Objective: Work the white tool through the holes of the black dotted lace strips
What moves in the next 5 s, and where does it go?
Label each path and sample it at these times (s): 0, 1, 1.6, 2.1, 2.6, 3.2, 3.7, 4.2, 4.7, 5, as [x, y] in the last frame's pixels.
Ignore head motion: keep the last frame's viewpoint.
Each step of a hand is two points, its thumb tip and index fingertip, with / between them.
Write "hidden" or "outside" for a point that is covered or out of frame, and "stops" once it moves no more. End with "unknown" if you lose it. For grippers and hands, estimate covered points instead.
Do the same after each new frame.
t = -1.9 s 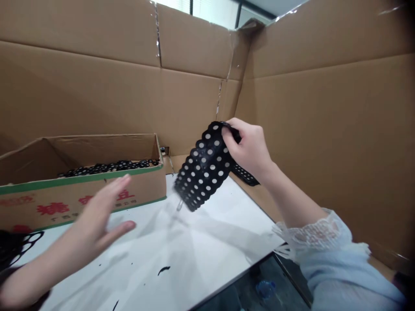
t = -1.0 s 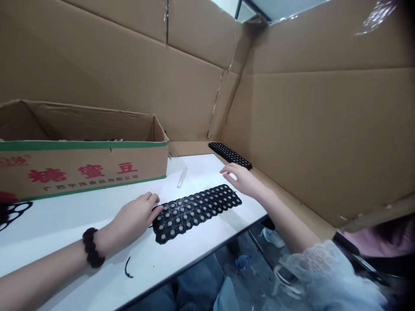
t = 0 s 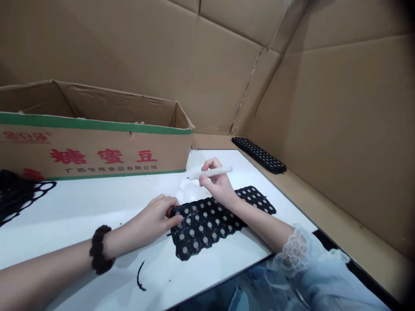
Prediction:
black dotted lace strip: [220, 219] [217, 214] [215, 211] [214, 212] [218, 210] stops
white pen-like tool: [211, 173] [206, 193] [206, 190] [201, 195] [204, 190] [202, 193] [204, 189] [205, 189] [198, 198] [203, 190]
left hand: [183, 215]/[176, 217] [178, 200]/[169, 209] [177, 196]/[170, 206] [177, 199]/[168, 208] [177, 191]/[171, 203] [177, 195]/[169, 205] [176, 192]/[168, 202] [176, 191]/[170, 201] [176, 196]/[169, 205] [176, 191]/[167, 201]
right hand: [202, 176]/[204, 173] [196, 198]/[203, 208] [196, 189]/[192, 203] [190, 196]/[191, 210] [195, 188]/[198, 200] [190, 194]/[192, 207] [195, 189]/[194, 203] [195, 191]/[192, 204] [187, 196]/[187, 206] [195, 188]/[196, 201]

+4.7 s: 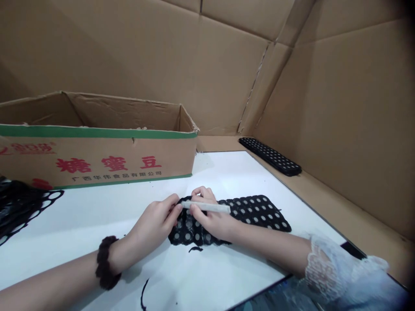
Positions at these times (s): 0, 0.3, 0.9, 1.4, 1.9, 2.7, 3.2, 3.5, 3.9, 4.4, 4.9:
white pen-like tool: [206, 206] [210, 198] [212, 200] [213, 200] [207, 206] [216, 199] [215, 200] [213, 202] [212, 195] [212, 202] [213, 200]
left hand: [182, 205]/[174, 214] [181, 199]/[172, 210] [180, 200]/[171, 211] [180, 200]/[172, 211] [181, 204]/[171, 215] [185, 209]/[188, 209] [184, 207]/[194, 207] [184, 206]/[190, 208] [183, 205]/[183, 211] [184, 206]/[184, 211] [182, 203]/[175, 212]
right hand: [194, 204]/[193, 215] [202, 196]/[203, 211] [199, 197]/[199, 208] [200, 197]/[199, 208] [193, 204]/[197, 213] [202, 197]/[207, 212] [201, 199]/[204, 214] [199, 202]/[202, 214] [199, 198]/[204, 211] [197, 205]/[200, 217] [200, 201]/[203, 215]

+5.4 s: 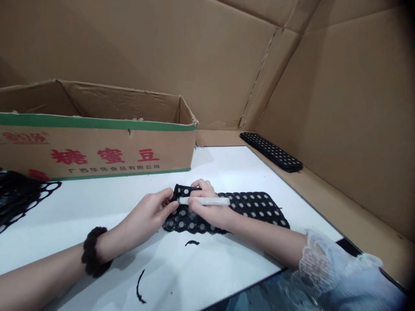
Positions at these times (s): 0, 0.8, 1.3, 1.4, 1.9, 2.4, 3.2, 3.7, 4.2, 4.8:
white pen-like tool: [204, 201] [208, 193] [212, 195] [213, 196] [212, 198] [203, 204] [203, 201] [209, 196] [210, 193] [204, 198]
left hand: [180, 201]/[169, 209] [176, 200]/[166, 207] [180, 199]/[175, 209] [178, 196]/[172, 208] [177, 195]/[175, 206] [177, 204]/[171, 211] [179, 200]/[178, 207] [178, 197]/[172, 207] stops

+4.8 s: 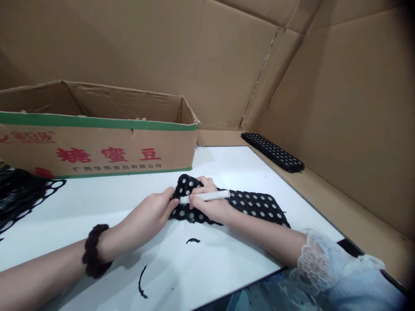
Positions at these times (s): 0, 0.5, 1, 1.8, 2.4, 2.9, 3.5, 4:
white pen-like tool: [205, 197] [208, 198] [206, 201] [208, 197] [212, 191] [213, 203] [202, 206] [205, 200]
left hand: [178, 199]/[171, 207] [177, 204]/[165, 215] [176, 203]/[169, 214] [179, 196]/[165, 210] [177, 192]/[166, 206] [178, 206]/[169, 219] [178, 207]/[167, 220] [176, 201]/[170, 217]

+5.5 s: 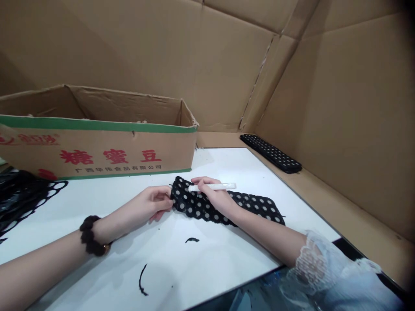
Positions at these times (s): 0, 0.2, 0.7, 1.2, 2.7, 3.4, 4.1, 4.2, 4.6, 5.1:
black dotted lace strip: [226, 206] [225, 206] [222, 207] [216, 218] [216, 216] [216, 215] stops
white pen-like tool: [212, 187] [214, 184] [220, 188] [212, 197] [205, 199] [206, 196] [206, 194] [207, 193] [206, 193] [207, 197]
left hand: [173, 204]/[175, 207] [172, 204]/[174, 208] [177, 196]/[173, 205] [177, 198]/[165, 209] [179, 203]/[170, 211] [178, 196]/[168, 206] [177, 191]/[167, 201] stops
right hand: [199, 183]/[192, 185] [201, 181]/[194, 186] [204, 181]/[205, 191] [196, 192]/[200, 203] [189, 198]/[193, 205] [191, 193]/[196, 205] [191, 191]/[198, 205] [192, 191]/[199, 205] [192, 190]/[198, 205] [192, 194]/[199, 207]

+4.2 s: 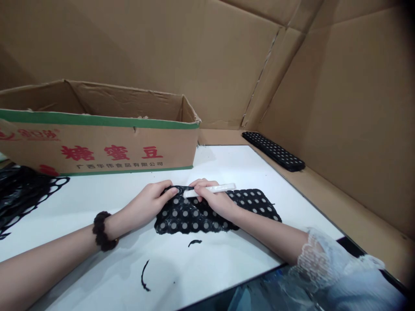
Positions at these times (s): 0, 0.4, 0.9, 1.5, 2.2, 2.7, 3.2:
left hand: [179, 188]/[168, 198] [179, 188]/[170, 199] [179, 190]/[171, 198] [182, 198]/[177, 204] [183, 196]/[178, 205] [182, 194]/[182, 198] [181, 195]/[180, 201]

